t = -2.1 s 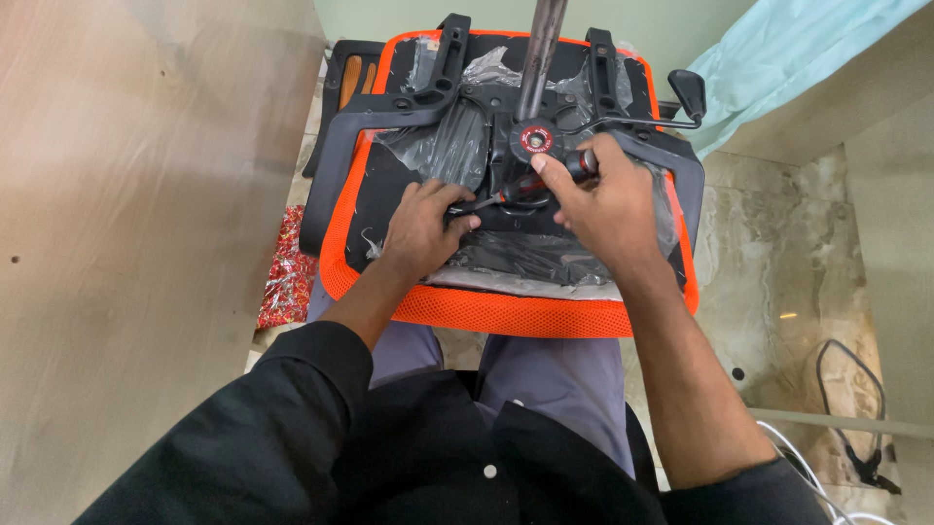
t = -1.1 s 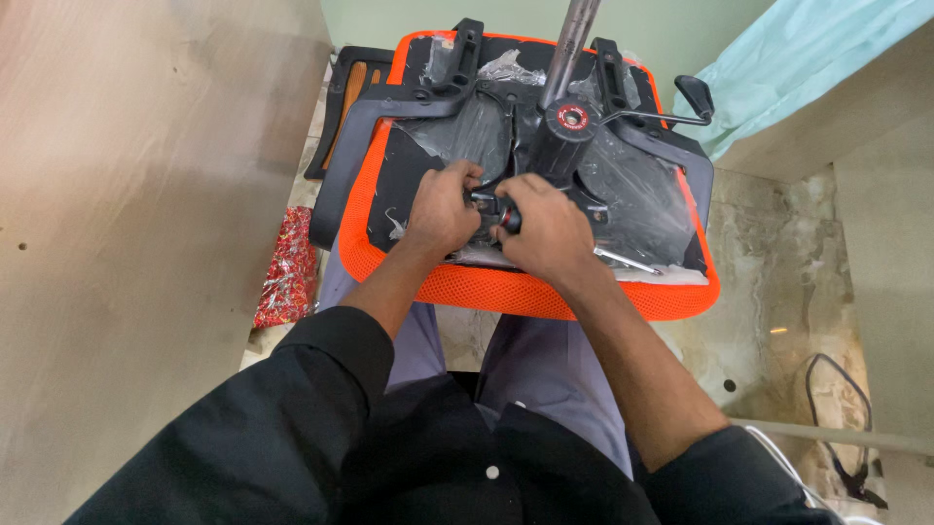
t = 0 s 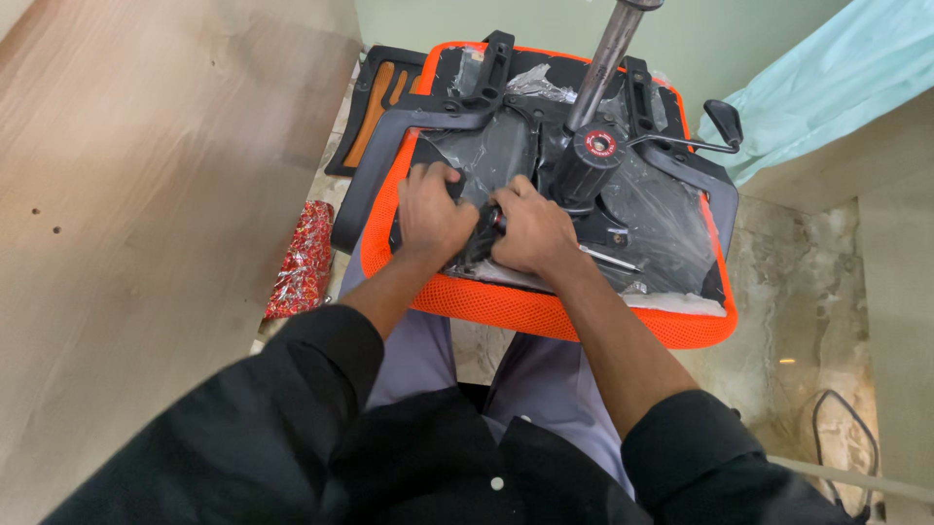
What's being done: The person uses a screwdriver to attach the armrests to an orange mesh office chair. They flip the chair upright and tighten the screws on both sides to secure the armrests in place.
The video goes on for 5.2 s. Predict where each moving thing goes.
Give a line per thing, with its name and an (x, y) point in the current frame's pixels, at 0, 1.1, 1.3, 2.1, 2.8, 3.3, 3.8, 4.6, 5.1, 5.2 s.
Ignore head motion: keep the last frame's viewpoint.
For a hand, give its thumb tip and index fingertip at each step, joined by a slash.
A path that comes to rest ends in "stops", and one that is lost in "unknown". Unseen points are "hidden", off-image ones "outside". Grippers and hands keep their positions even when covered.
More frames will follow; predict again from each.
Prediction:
orange mesh office chair: (547, 187) (546, 187) (541, 182) (520, 168) (527, 170) (532, 179) (534, 180) stops
red and black screwdriver: (559, 241) (563, 244) (561, 243) (553, 246) (555, 244) (541, 159) (510, 76) (531, 69) (538, 76) (541, 73)
left hand: (460, 202)/(450, 178) (412, 183)/(377, 148) (413, 182)/(382, 147) (397, 159)/(369, 131) (427, 97)/(393, 76) (433, 110)/(443, 88) (440, 135)/(455, 103) (459, 119)/(457, 105) (464, 126)/(461, 109) (465, 130)/(455, 114)
right hand: (504, 242)/(493, 203) (494, 219)/(498, 213) (494, 217)/(499, 212) (489, 215)/(497, 210) (489, 217)/(497, 212) (506, 140)/(516, 135) (508, 52)/(540, 22) (552, 29)/(589, 19) (556, 28)/(593, 21) (562, 22)/(598, 17)

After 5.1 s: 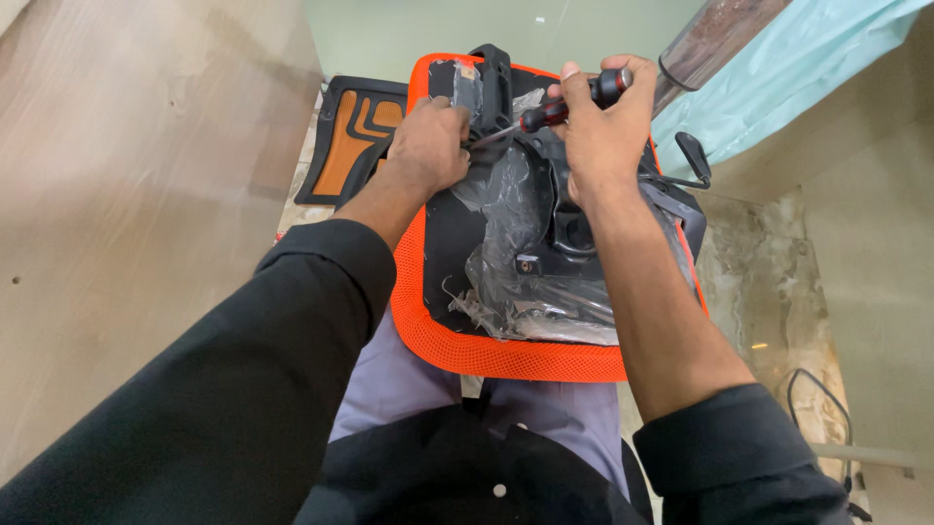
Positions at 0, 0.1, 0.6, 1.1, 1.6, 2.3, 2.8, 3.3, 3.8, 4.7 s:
red and black screwdriver: (549, 114) (552, 111) (534, 98) (519, 75) (526, 87) (564, 206) (642, 211) (634, 140) (655, 170) (663, 185)
left hand: (461, 155)/(458, 138) (463, 160)/(452, 142) (465, 145)/(456, 135) (462, 142)/(448, 130) (459, 144)/(453, 131) (415, 177)/(407, 127) (411, 174)/(395, 141) (404, 175)/(403, 149) (430, 191)/(408, 160) (435, 240)/(446, 210)
right hand: (570, 69)/(606, 62) (576, 63)/(611, 59) (552, 63)/(589, 46) (520, 60)/(552, 15) (535, 68)/(570, 28) (542, 222)/(566, 192) (605, 191)/(641, 205) (586, 147)/(621, 147) (598, 186)/(651, 194) (596, 204)/(644, 165)

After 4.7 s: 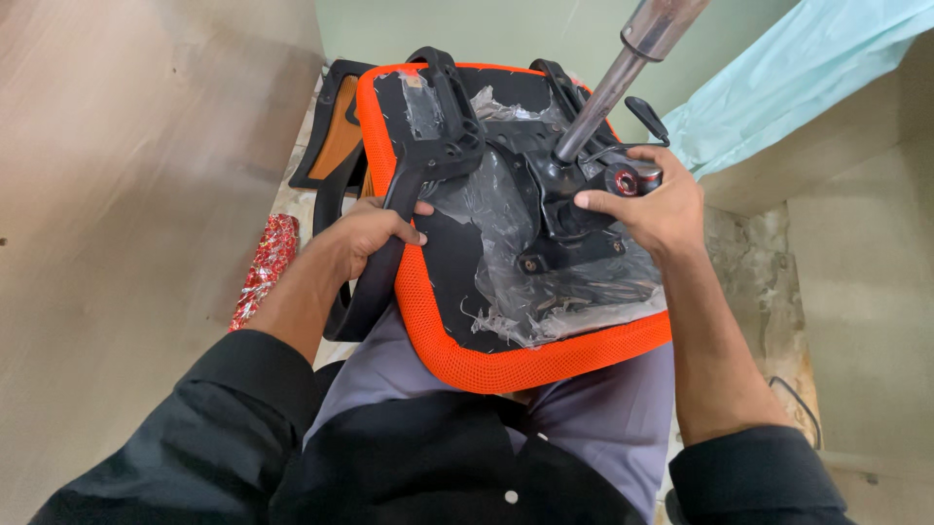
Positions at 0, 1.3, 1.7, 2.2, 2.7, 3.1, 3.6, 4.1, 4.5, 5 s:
orange mesh office chair: (525, 211) (472, 229) (460, 232) (453, 221) (457, 219) (465, 221) (483, 233) (490, 233) (479, 216) (475, 219)
red and black screwdriver: (649, 181) (637, 255) (602, 285) (588, 271) (584, 278) (579, 292) (559, 316) (554, 300) (567, 224) (536, 211)
left hand: (418, 242)/(430, 211) (435, 258)/(433, 229) (427, 276)/(427, 244) (431, 261)/(429, 236) (456, 241)/(453, 221) (470, 241)/(467, 232) (485, 252)/(479, 239) (488, 249)/(484, 239) (497, 241)/(487, 234) (494, 245)/(480, 245)
right hand: (582, 202)/(630, 160) (597, 196)/(613, 199) (604, 241)/(592, 226) (593, 226)/(589, 218) (591, 239)/(589, 232) (584, 256)/(585, 245) (567, 285)/(571, 288) (553, 269)/(549, 272) (550, 188)/(551, 191) (506, 166)/(518, 186)

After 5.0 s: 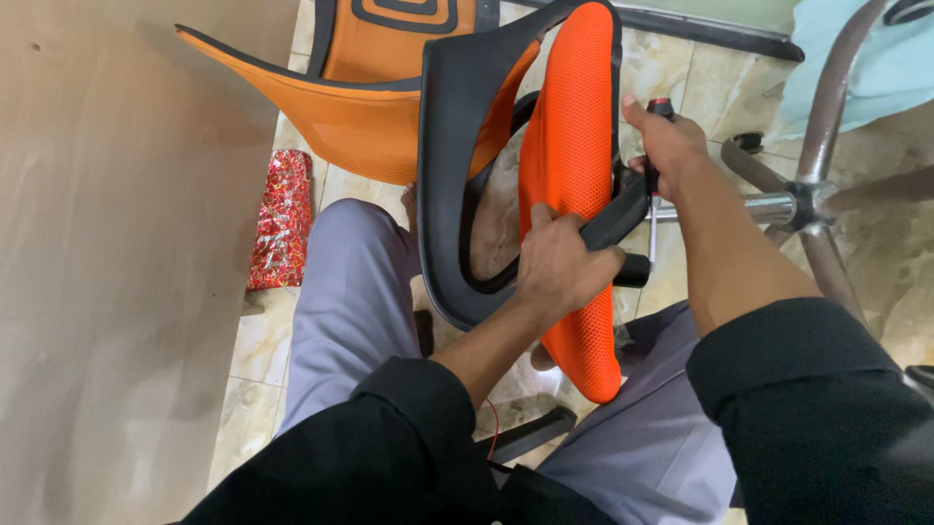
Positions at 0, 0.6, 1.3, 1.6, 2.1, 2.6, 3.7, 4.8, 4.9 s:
orange mesh office chair: (569, 190) (567, 200) (587, 204) (591, 227) (615, 230) (664, 217) (652, 187) (640, 178) (644, 176)
red and black screwdriver: (655, 175) (649, 185) (680, 190) (694, 196) (732, 181) (803, 285) (841, 383) (748, 472) (748, 472)
left hand: (606, 253)/(579, 241) (472, 141)/(439, 74) (502, 114)/(472, 139) (518, 189)/(479, 201) (543, 229)/(505, 205) (546, 285)/(512, 239) (553, 260)/(564, 232) (583, 275)/(563, 214) (581, 270)/(564, 211)
right hand: (623, 100)/(632, 131) (601, 159)/(604, 166) (617, 172)/(611, 172) (645, 134)/(623, 159) (699, 84)/(669, 98) (797, 207)/(744, 193) (692, 237)/(688, 233) (650, 300)/(644, 297) (639, 300)/(636, 302)

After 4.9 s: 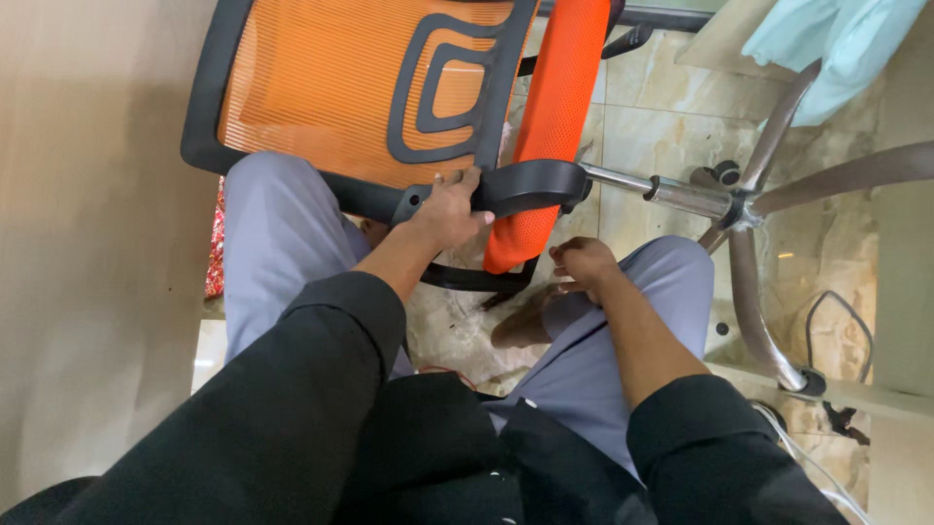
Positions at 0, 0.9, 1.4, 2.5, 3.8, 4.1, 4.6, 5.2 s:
red and black screwdriver: (499, 299) (499, 299) (499, 299) (637, 144) (611, 90) (624, 105) (579, 155) (591, 174)
left hand: (490, 220)/(474, 165) (487, 210)/(470, 158) (487, 210)/(475, 166) (488, 200)/(472, 155) (504, 205)/(506, 158) (471, 228)/(478, 177) (472, 245)/(490, 209) (455, 252)/(486, 213)
right hand: (554, 253)/(553, 257) (540, 255)/(540, 255) (567, 247)/(584, 248) (659, 96)/(675, 83) (585, 84)/(601, 54) (591, 82)/(605, 52) (561, 127)/(571, 102) (580, 123)/(594, 93)

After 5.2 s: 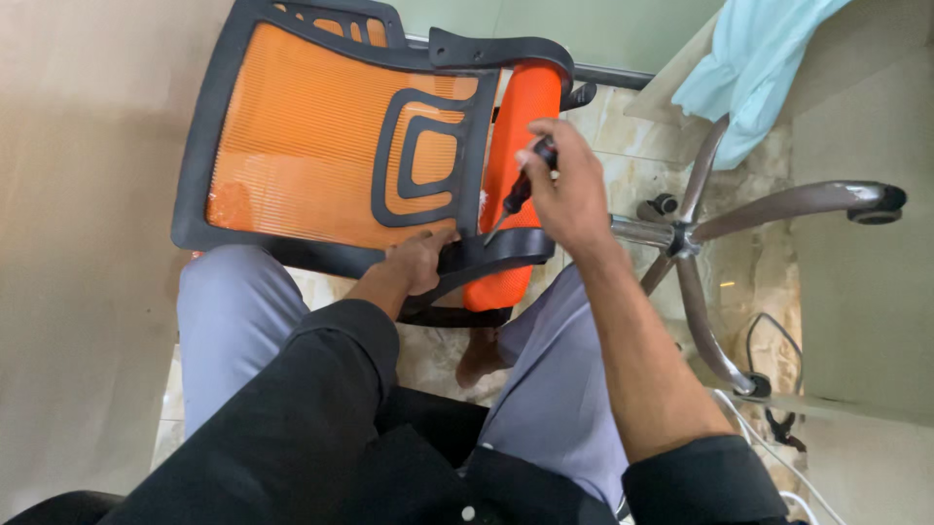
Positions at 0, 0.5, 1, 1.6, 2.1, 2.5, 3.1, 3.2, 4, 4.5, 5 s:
orange mesh office chair: (499, 168) (485, 177) (494, 175) (487, 163) (481, 170) (486, 167) (484, 167) (485, 166) (485, 164) stops
red and black screwdriver: (520, 191) (467, 192) (428, 225) (421, 218) (422, 222) (425, 212) stops
left hand: (423, 272)/(451, 233) (418, 282)/(429, 259) (417, 274)/(433, 254) (431, 270)/(429, 251) (444, 255)/(437, 248) (441, 239)/(440, 225) (435, 244)/(435, 234) (433, 246)/(432, 233) (443, 234)/(447, 224) (427, 248)/(437, 232) (412, 286)/(431, 236)
right hand: (527, 146)/(537, 120) (457, 164)/(466, 133) (405, 212)/(410, 181) (399, 232)/(421, 192) (413, 237)/(412, 200) (395, 221)/(437, 198) (408, 221)/(434, 201) (403, 222)/(440, 203) (399, 211)/(436, 199) (393, 213)/(436, 200) (410, 209)/(440, 194)

